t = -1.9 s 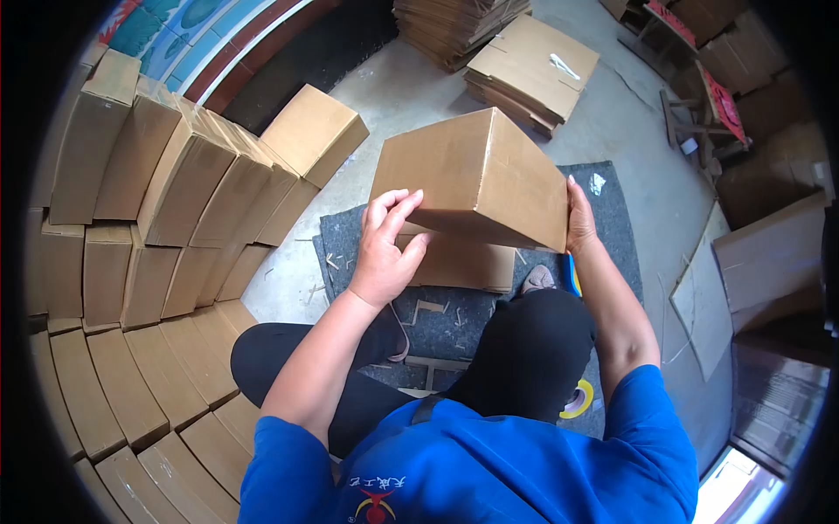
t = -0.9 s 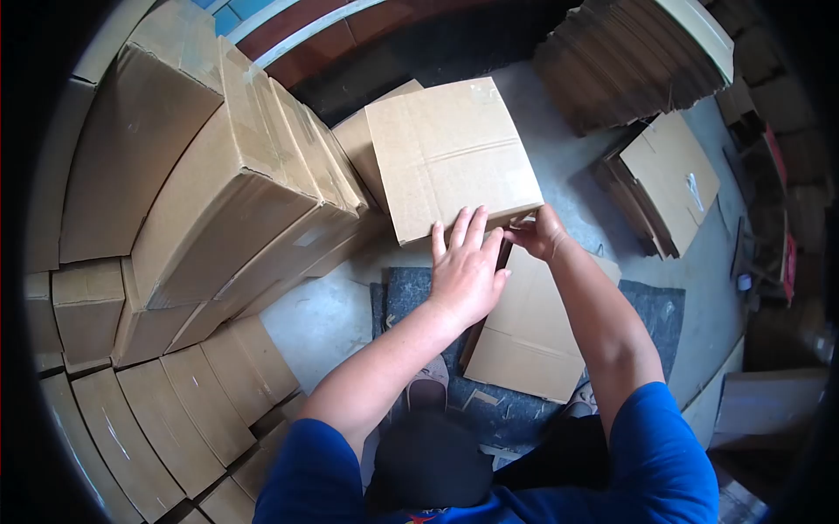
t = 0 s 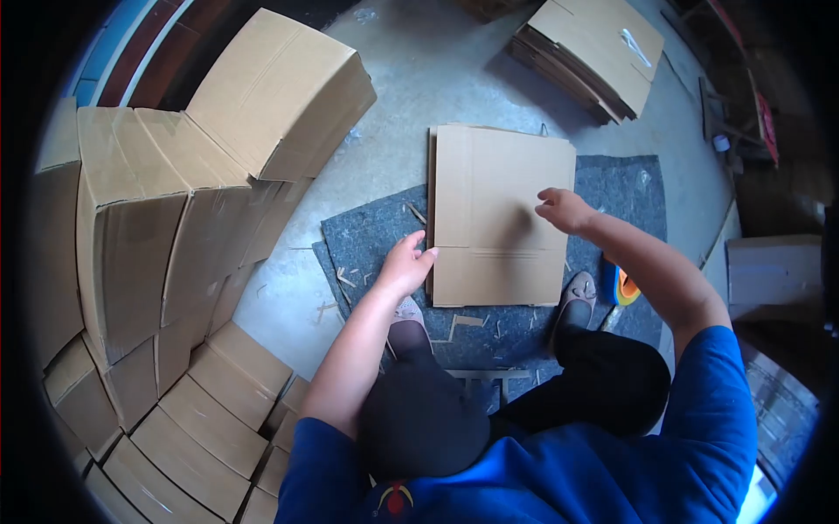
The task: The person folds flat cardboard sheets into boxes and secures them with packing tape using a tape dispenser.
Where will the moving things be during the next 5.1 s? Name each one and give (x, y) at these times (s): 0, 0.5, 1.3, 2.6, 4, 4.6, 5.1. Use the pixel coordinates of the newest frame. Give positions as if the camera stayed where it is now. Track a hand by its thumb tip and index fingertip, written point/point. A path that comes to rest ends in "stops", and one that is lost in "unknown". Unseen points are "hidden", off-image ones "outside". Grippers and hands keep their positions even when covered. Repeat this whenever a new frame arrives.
brown cardboard box: (502, 216) (490, 220) (545, 226) (548, 216) (550, 226) (488, 223) (488, 224)
left hand: (435, 250)/(422, 234) (460, 282)/(446, 260) (612, 295)/(580, 292) (621, 358)/(633, 339) (633, 309)/(666, 276) (532, 308)/(491, 268) (527, 301)/(518, 258)
right hand: (537, 209)/(540, 196) (555, 267)/(562, 245) (612, 267)/(605, 271) (624, 311)/(637, 286) (627, 308)/(639, 278) (553, 343)/(577, 294) (536, 375)/(525, 348)

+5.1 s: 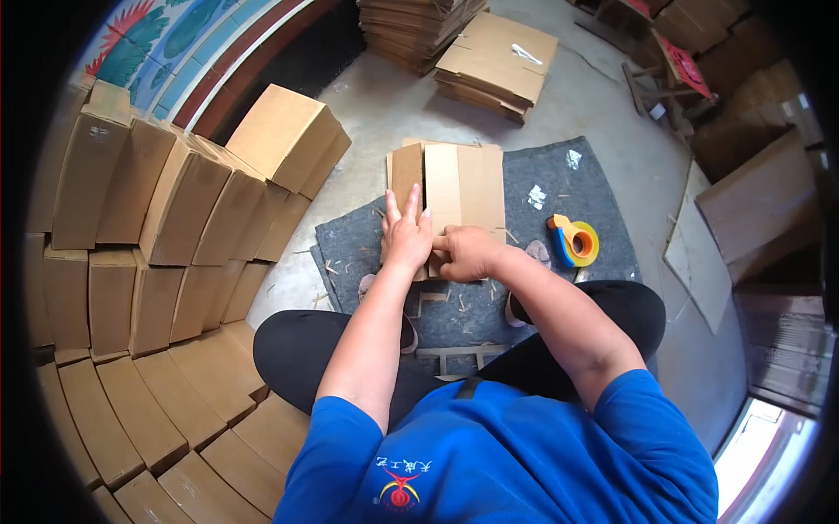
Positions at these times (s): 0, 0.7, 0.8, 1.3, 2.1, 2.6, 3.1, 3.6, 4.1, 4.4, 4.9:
brown cardboard box: (426, 203) (423, 201) (425, 200) (440, 201) (437, 210) (436, 213) (433, 205) (435, 195) (447, 204) (444, 202) (430, 192)
blue and orange tape dispenser with yellow roll: (573, 241) (573, 241) (573, 241) (573, 241) (573, 241) (573, 241) (573, 241) (573, 241) (573, 241) (573, 233) (505, 153)
left hand: (427, 214)/(414, 186) (425, 210)/(414, 183) (426, 210)/(415, 185) (444, 207)/(428, 181) (438, 209)/(424, 180) (441, 212)/(423, 181) (437, 216)/(421, 180) (431, 182)/(422, 159) (433, 141)/(428, 144) (433, 142)/(429, 140) (455, 153)/(462, 118)
right hand: (446, 269)/(437, 253) (431, 181)/(445, 139) (428, 181)/(430, 134) (438, 178)/(433, 138) (441, 181)/(434, 142) (440, 181)/(437, 150) (441, 182)/(437, 146) (443, 180)/(438, 136) (536, 204)/(553, 193) (560, 252)/(571, 247) (527, 185)/(522, 153)

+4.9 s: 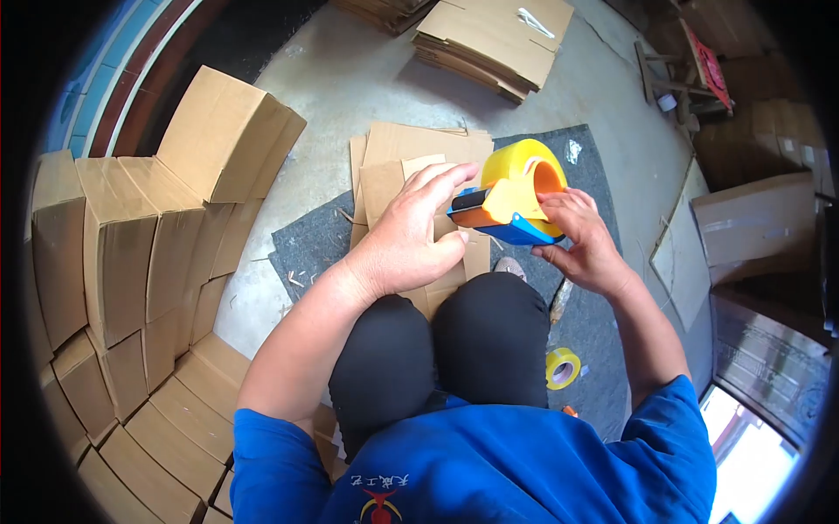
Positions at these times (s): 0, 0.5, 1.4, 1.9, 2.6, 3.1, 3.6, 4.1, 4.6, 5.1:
brown cardboard box: (409, 229) (409, 229) (416, 233) (416, 235) (415, 228) (408, 231) (419, 243) stops
blue and orange tape dispenser with yellow roll: (514, 196) (444, 224) (470, 179) (473, 175) (488, 182) (492, 186) (518, 206) (549, 370) (519, 356) (508, 309)
left hand: (451, 226)/(465, 162) (357, 203)/(376, 197) (360, 190)/(362, 193) (405, 162)/(399, 159) (410, 158)/(403, 161) (350, 171)/(375, 173) (346, 194)/(346, 186) (389, 343)/(474, 350) (376, 323)/(380, 326) (371, 290)/(374, 295)
right hand: (538, 251)/(540, 209) (489, 249)/(483, 221) (481, 169)/(510, 176) (485, 166)/(507, 175) (496, 179)/(520, 179) (464, 201)/(450, 163) (533, 202)/(541, 206) (593, 378)/(597, 334) (526, 348)/(542, 318) (514, 301)/(530, 281)

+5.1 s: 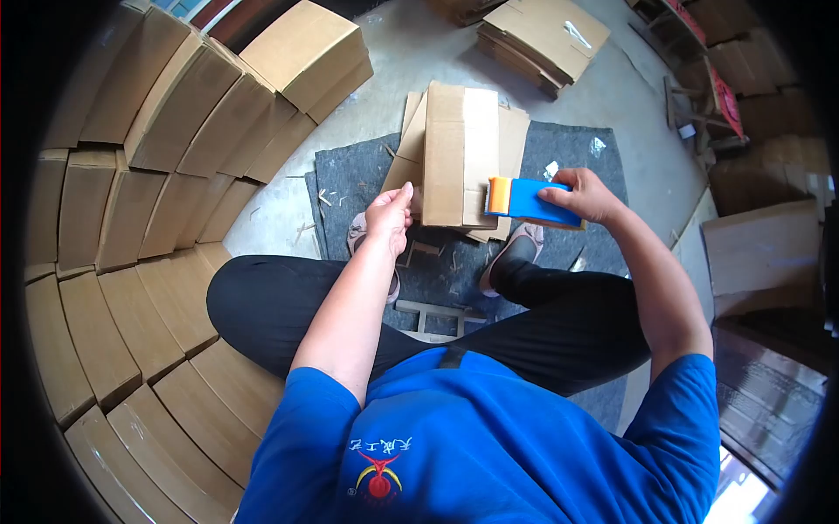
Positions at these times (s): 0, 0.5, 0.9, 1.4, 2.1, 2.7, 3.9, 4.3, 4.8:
brown cardboard box: (460, 157) (459, 163) (459, 155) (467, 153) (464, 148) (478, 147) (466, 141) stops
blue and orange tape dispenser with yellow roll: (535, 202) (532, 206) (536, 206) (536, 208) (522, 257) (563, 225) (509, 158) (513, 116) (505, 120)
left hand: (409, 183)/(409, 192) (395, 198)/(386, 192) (492, 228)/(471, 167) (492, 228)/(475, 167) (476, 190)/(473, 161) (414, 103)/(402, 109) (437, 123)/(467, 139) (370, 114)/(378, 120) (395, 121)/(395, 128)
right hand: (542, 194)/(554, 194) (538, 199)/(549, 198) (546, 198)/(555, 197) (539, 203)/(556, 201) (481, 268)/(483, 263) (554, 219)/(560, 190) (522, 148)/(525, 141) (510, 97)/(526, 98) (493, 109)/(511, 107)

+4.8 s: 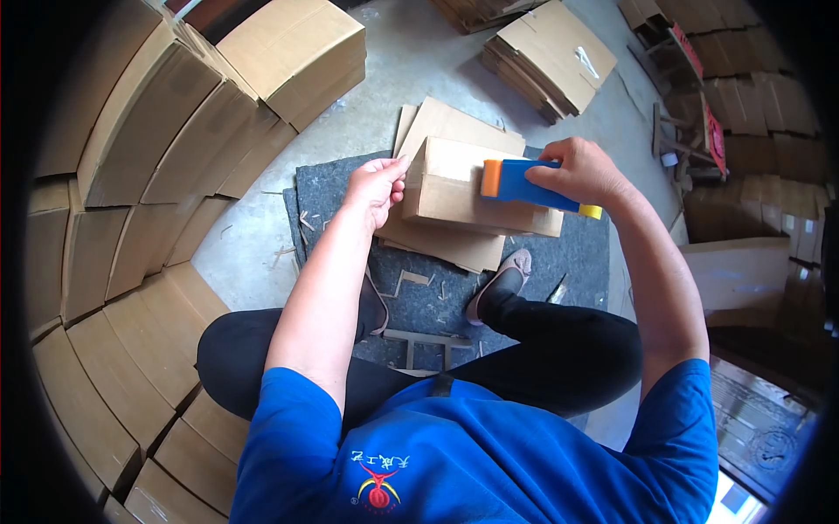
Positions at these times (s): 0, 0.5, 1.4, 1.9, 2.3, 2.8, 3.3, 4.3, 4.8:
brown cardboard box: (478, 190) (479, 194) (502, 197) (524, 192) (556, 195) (550, 195) (554, 200) (573, 217) (558, 216)
blue and orange tape dispenser with yellow roll: (537, 185) (533, 190) (609, 221) (602, 221) (602, 222) (630, 231) (603, 228) (574, 242) (577, 240)
left hand: (406, 157)/(404, 164) (379, 180)/(372, 176) (439, 162)/(422, 162) (443, 163)/(424, 129) (578, 225)/(584, 186) (562, 225)/(566, 188) (562, 209)/(567, 192) (561, 216)/(552, 181) (547, 197)/(538, 182)
right hand: (531, 174)/(542, 167) (528, 182)/(541, 174) (616, 219)/(611, 209) (608, 219)/(601, 211) (607, 219)/(599, 212) (636, 232)/(634, 232) (589, 221)/(591, 226) (560, 242)/(566, 233) (569, 244)/(575, 233)

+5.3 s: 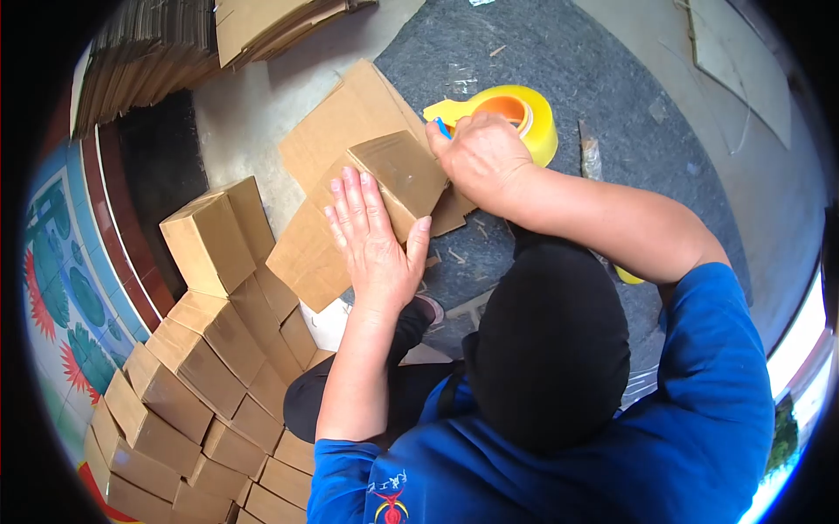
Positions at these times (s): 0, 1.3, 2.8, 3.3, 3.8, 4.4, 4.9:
brown cardboard box: (354, 220) (362, 208) (325, 245) (321, 235) (326, 254) (335, 234) (323, 245)
blue and orange tape dispenser with yellow roll: (496, 124) (500, 105) stops
right hand: (458, 149)/(440, 124) (392, 131)/(397, 108) (339, 177)/(327, 158) (323, 175)/(315, 133) (404, 225)/(403, 229) (392, 238)/(383, 233) (348, 313)/(320, 301)

